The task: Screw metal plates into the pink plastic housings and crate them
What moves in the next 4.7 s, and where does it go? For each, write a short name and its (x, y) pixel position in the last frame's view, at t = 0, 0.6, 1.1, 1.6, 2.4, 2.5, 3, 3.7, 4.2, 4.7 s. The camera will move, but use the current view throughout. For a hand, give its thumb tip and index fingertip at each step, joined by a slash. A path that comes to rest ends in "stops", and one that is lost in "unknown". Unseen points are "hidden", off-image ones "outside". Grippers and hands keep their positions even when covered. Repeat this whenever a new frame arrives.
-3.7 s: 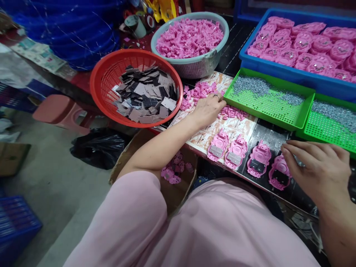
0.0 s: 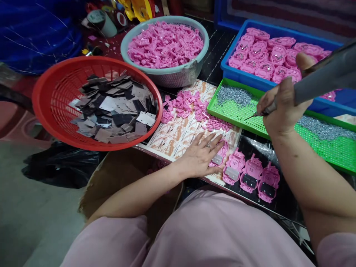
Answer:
grey electric screwdriver: (317, 82) (302, 85) (265, 123) (269, 97) (274, 65) (273, 65) (278, 72) (270, 116) (268, 110) (333, 122)
pink housing with grey plate: (219, 156) (222, 152) (225, 152) (225, 152) (223, 151) (223, 150) (222, 151) (224, 150) (224, 150) (220, 144)
left hand: (223, 171)/(223, 144) (226, 165)/(226, 141) (226, 163)/(227, 142) (226, 164)/(227, 142) (227, 163)/(225, 140) (226, 162)/(224, 140) (226, 162)/(223, 140) (226, 160)/(224, 139) (227, 160)/(224, 140) (234, 177)/(234, 149)
right hand: (287, 76)/(301, 56) (268, 81)/(275, 64) (248, 122)/(259, 98) unknown

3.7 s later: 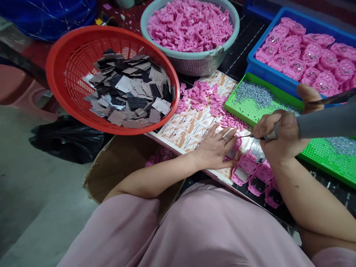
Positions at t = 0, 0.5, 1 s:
grey electric screwdriver: (320, 123) (314, 116) outside
left hand: (236, 159)/(236, 138) (237, 160)/(237, 139) (244, 177)/(247, 150)
right hand: (284, 113)/(278, 125) (260, 116)/(270, 107) outside

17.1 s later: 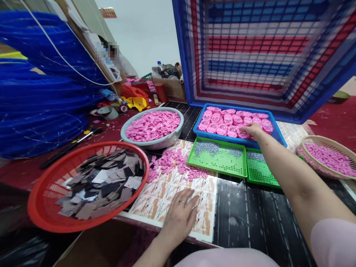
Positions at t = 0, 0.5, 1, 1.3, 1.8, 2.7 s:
stack of pink housings: (246, 132) (246, 160) (247, 214) (246, 212) (258, 203) (249, 223)
pink housing with printed face: hidden hidden hidden hidden (241, 215) (222, 196)
left hand: (192, 207)/(198, 198) (193, 206)/(199, 197) (223, 214)/(225, 199) (233, 214)/(236, 197) (234, 216)/(235, 198) (228, 209)/(217, 188)

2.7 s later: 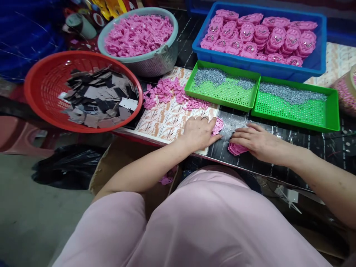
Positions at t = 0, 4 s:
pink housing with printed face: (217, 126) (222, 136)
left hand: (220, 136)/(213, 119) (144, 94)/(144, 87)
right hand: (249, 143)/(232, 141) (233, 134)/(222, 122)

